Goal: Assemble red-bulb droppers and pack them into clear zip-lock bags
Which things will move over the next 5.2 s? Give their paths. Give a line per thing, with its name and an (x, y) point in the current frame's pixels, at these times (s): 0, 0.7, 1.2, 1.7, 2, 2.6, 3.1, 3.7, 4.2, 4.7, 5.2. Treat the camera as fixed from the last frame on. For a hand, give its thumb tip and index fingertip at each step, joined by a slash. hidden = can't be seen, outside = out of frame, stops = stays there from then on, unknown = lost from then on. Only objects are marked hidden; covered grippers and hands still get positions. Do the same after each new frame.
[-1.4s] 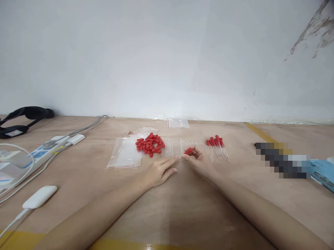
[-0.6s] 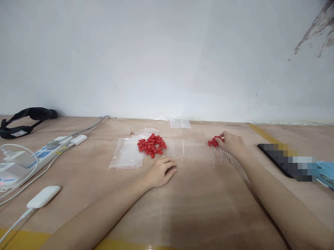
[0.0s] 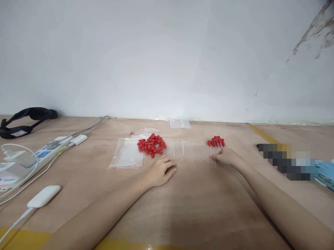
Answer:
red rubber bulb: hidden hidden hidden (175, 163) (175, 163) (176, 170) (174, 171) (193, 143) (221, 141) hidden hidden
clear glass dropper tube: (214, 158) (185, 160) (188, 157) (184, 162) (184, 164) (183, 170) (181, 172) (201, 152) (225, 151) hidden hidden
left hand: (175, 170)/(179, 167) (163, 147)/(160, 148) (161, 143)/(159, 146) (172, 163)/(177, 161) (175, 165)/(178, 164) (178, 172)/(179, 174) (178, 173)/(178, 174) (172, 168)/(173, 157) (171, 168)/(173, 166) (171, 168)/(173, 166) (164, 150)/(163, 149)
right hand: (212, 157)/(220, 161) (192, 163)/(188, 162) (194, 161)/(188, 159) (190, 165)/(186, 164) (188, 168)/(185, 168) (188, 171)/(185, 172) (184, 172)/(185, 176) (202, 152)/(200, 156) (225, 146)/(227, 149) (212, 149)/(217, 154) (212, 152)/(214, 157)

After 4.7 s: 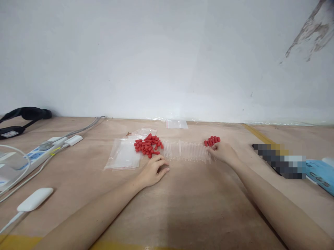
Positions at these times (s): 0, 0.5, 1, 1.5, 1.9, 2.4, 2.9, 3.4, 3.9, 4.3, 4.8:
red rubber bulb: hidden hidden (163, 143) (167, 168) (169, 165) (168, 164) (171, 170) (170, 172) (171, 167) (209, 139) hidden
clear glass dropper tube: hidden hidden (203, 144) (180, 164) (180, 165) (179, 167) (178, 170) (178, 172) (180, 170) (213, 148) hidden
left hand: (167, 168)/(170, 166) (161, 151)/(160, 149) (164, 144)/(161, 147) (169, 170)/(169, 166) (170, 166)/(171, 167) (171, 166)/(171, 165) (172, 171)/(174, 173) (174, 174)/(174, 175) (172, 170)/(174, 163) (168, 169)/(171, 164) (167, 168)/(170, 167)
right hand: (209, 150)/(214, 154) (209, 152)/(211, 157) (203, 148)/(205, 152) (187, 169)/(181, 166) (186, 169)/(183, 168) (184, 172)/(184, 175) (186, 171)/(183, 173) (183, 172)/(184, 176) (185, 170)/(184, 175) (213, 144)/(215, 149) (207, 148)/(211, 152)

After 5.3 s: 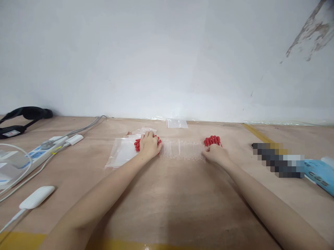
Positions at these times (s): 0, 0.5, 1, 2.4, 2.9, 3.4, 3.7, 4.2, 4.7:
red rubber bulb: hidden (169, 150) (168, 168) (167, 172) (169, 172) (207, 136) (201, 141) stops
clear glass dropper tube: hidden (205, 140) (179, 163) (178, 172) (177, 172) (212, 145) hidden hidden hidden
left hand: (162, 142)/(158, 144) (166, 153)/(164, 153) (171, 170)/(173, 171) (172, 175)/(173, 175) (173, 174)/(173, 173) (157, 157)/(158, 153) (156, 156)/(155, 153) (156, 153)/(158, 151) (157, 151)/(156, 150)
right hand: (206, 151)/(208, 157) (206, 143)/(207, 147) (188, 166)/(181, 164) (184, 172)/(181, 174) (180, 172)/(181, 178) (209, 143)/(212, 149) (206, 145)/(208, 151) (204, 148)/(206, 153) (202, 144)/(205, 151)

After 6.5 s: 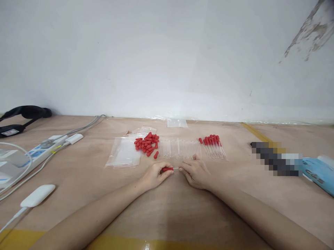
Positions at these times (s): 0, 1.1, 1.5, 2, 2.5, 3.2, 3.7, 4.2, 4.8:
red rubber bulb: (169, 169) (207, 140) hidden hidden hidden hidden hidden hidden hidden
red rubber bulb: hidden hidden (158, 151) (165, 158) (166, 162) (167, 167) (168, 168) (169, 166) (208, 138)
clear glass dropper tube: hidden hidden hidden (200, 144) (176, 164) (176, 167) (175, 168) (178, 168) (212, 147)
left hand: (172, 171)/(174, 171) (159, 154)/(155, 154) (157, 153)/(158, 153) (164, 160)/(168, 158) (168, 164)/(171, 163) (169, 167)/(171, 167) (171, 170)/(172, 169) (170, 168)/(171, 160) (153, 151)/(151, 148)
right hand: (182, 168)/(182, 172) (205, 143)/(209, 149) (201, 145)/(203, 151) (201, 142)/(202, 148) (185, 168)/(178, 164) (183, 168)/(177, 168) (180, 168)/(177, 169) (181, 166)/(178, 170) (210, 142)/(213, 146)

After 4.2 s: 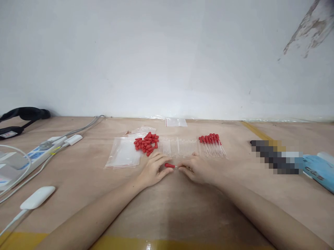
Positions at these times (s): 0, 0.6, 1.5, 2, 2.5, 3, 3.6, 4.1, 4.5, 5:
red rubber bulb: (170, 165) (208, 137) hidden hidden hidden hidden hidden hidden hidden hidden
clear glass dropper tube: (178, 167) (212, 146) hidden hidden hidden hidden hidden hidden hidden hidden
red rubber bulb: hidden hidden (147, 146) (168, 162) (169, 165) (170, 170) (169, 168) (207, 133) hidden hidden
clear glass dropper tube: hidden hidden (198, 141) (181, 161) (178, 165) (178, 170) (176, 167) (212, 142) hidden hidden
left hand: (171, 167)/(171, 160) (153, 151)/(151, 148) (150, 146)/(152, 142) (171, 164)/(171, 164) (172, 165)/(173, 167) (174, 173)/(174, 173) (173, 170)/(174, 167) (150, 149)/(147, 148) (152, 149)/(150, 147) (150, 148)/(150, 148)
right hand: (182, 166)/(179, 169) (210, 141)/(213, 145) (200, 141)/(201, 146) (187, 165)/(182, 162) (183, 169)/(181, 169) (183, 169)/(182, 172) (180, 168)/(179, 172) (210, 139)/(211, 144) (202, 142)/(205, 147) (198, 145)/(200, 150)

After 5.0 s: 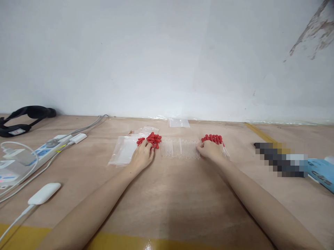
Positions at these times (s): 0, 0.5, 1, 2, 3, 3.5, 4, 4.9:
red rubber bulb: (153, 146) (168, 161) (169, 161) (173, 170) (180, 153) (201, 140) stops
clear glass dropper tube: hidden (198, 142) (181, 162) (180, 169) (189, 158) hidden hidden (204, 149)
clear glass dropper tube: hidden hidden hidden hidden hidden hidden (197, 149) (192, 156)
left hand: (152, 148)/(152, 148) (165, 163)/(170, 161) (171, 162)/(172, 163) (175, 171)/(176, 172) (166, 157)/(166, 152) (153, 149)/(151, 149) (151, 147)/(149, 147) (150, 145)/(151, 142)
right hand: (201, 146)/(202, 151) (200, 142)/(200, 145) (187, 166)/(183, 164) (189, 167)/(183, 169) (190, 157)/(192, 164) (203, 143)/(206, 149) (199, 147)/(200, 151) (194, 156)/(194, 159)

